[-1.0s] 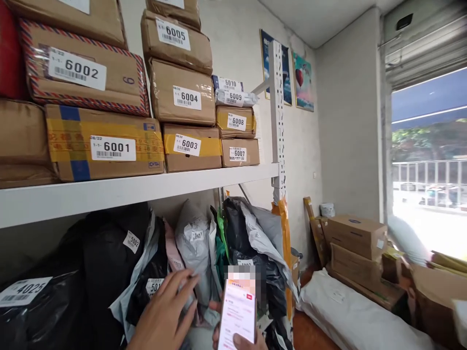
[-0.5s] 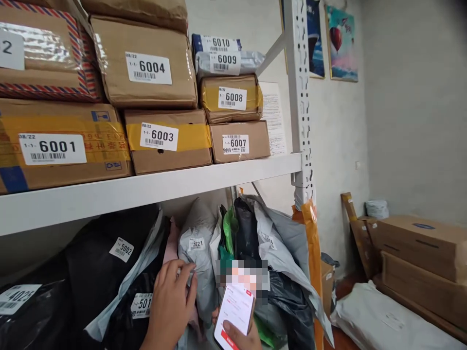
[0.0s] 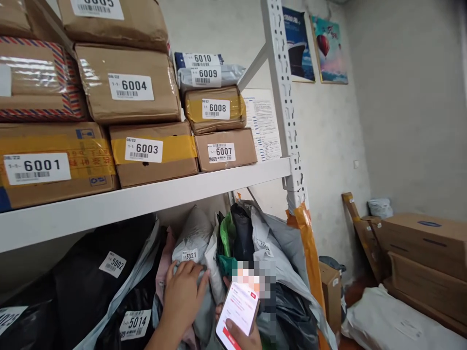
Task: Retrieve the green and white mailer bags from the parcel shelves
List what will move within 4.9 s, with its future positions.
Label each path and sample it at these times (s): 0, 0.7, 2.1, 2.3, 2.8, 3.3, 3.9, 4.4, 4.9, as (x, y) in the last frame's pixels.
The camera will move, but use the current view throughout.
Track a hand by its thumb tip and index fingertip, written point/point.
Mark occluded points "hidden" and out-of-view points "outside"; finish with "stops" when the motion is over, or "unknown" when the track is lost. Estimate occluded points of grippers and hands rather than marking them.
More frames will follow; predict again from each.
smartphone with lit screen: (238, 313) (251, 317) (261, 306) (261, 308) (258, 326) outside outside outside outside
dark green mailer bag: (228, 267) (228, 267) (232, 296) (229, 296) (226, 292) (215, 308) (201, 326) (192, 326) (188, 326)
left hand: (209, 269)/(207, 270) (210, 264)/(205, 259) (229, 269)/(228, 268) (225, 266)/(226, 268) (211, 307)/(207, 284) unknown
right hand: (229, 319)/(226, 301) (244, 319)/(238, 290) (268, 292)/(252, 272) (265, 294)/(252, 277) (262, 318)/(243, 301) outside outside outside outside

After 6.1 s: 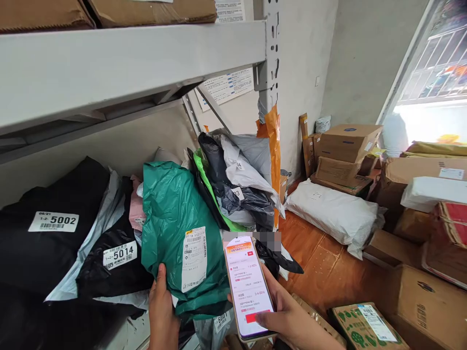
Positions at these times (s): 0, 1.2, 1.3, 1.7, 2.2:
left hand: (164, 264)/(166, 261) (164, 265)/(165, 260) (164, 265)/(164, 259) (164, 264)/(163, 259) (167, 277)/(170, 273)

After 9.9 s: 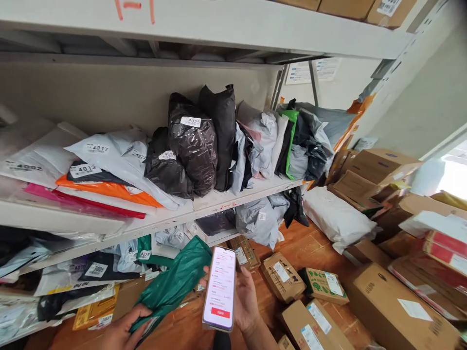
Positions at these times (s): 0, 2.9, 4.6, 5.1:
smartphone with lit screen: (220, 288) (226, 299) hidden hidden
dark green mailer bag: (175, 280) (205, 283) hidden hidden
flat white mailer labeled 5015: hidden (181, 242) (174, 253) (174, 251)
left hand: (156, 316)/(153, 322) (176, 242)/(174, 246) (164, 259)/(163, 254) (163, 258)/(164, 252)
right hand: (240, 266)/(217, 262) (220, 288)/(227, 281) unknown

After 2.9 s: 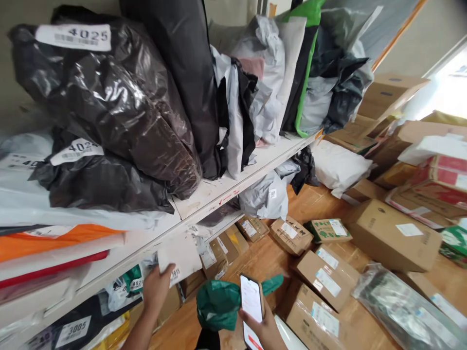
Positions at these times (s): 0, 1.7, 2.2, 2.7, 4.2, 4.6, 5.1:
smartphone with lit screen: (252, 313) hidden hidden (266, 325) (268, 337) (267, 331) (265, 325)
dark green mailer bag: (223, 301) hidden hidden (240, 299) (217, 322) (216, 317) (219, 313)
flat white mailer labeled 5015: (180, 255) (174, 272) (172, 271) (171, 273) (171, 267) stops
left hand: (172, 258)/(171, 262) (161, 288)/(159, 280) (159, 287)/(159, 278) (156, 288)/(157, 277) (166, 284)/(168, 281) (171, 281)/(173, 276) (170, 281)/(173, 276)

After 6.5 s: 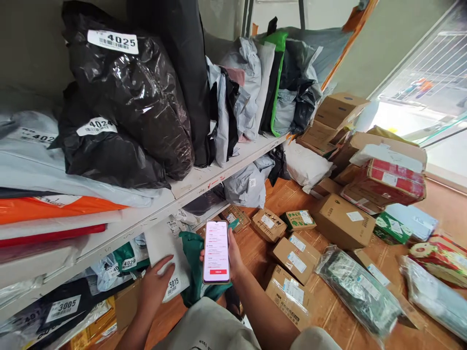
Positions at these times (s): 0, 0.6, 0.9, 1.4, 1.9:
smartphone with lit screen: (217, 251) (188, 260) (181, 259) (211, 264) (219, 262)
dark green mailer bag: (197, 267) (204, 267) (202, 265) (183, 264) (188, 264)
flat white mailer labeled 5015: (168, 256) (163, 247) (159, 245) (161, 256) (160, 252)
left hand: (171, 262)/(171, 257) (169, 257)/(174, 262) (165, 258)/(172, 260) (162, 261)/(166, 269) (164, 264)/(159, 278)
right hand: (228, 228)/(207, 241) (196, 235)/(173, 250) (191, 234)/(167, 253) (211, 267)/(210, 246) (224, 286)/(218, 240)

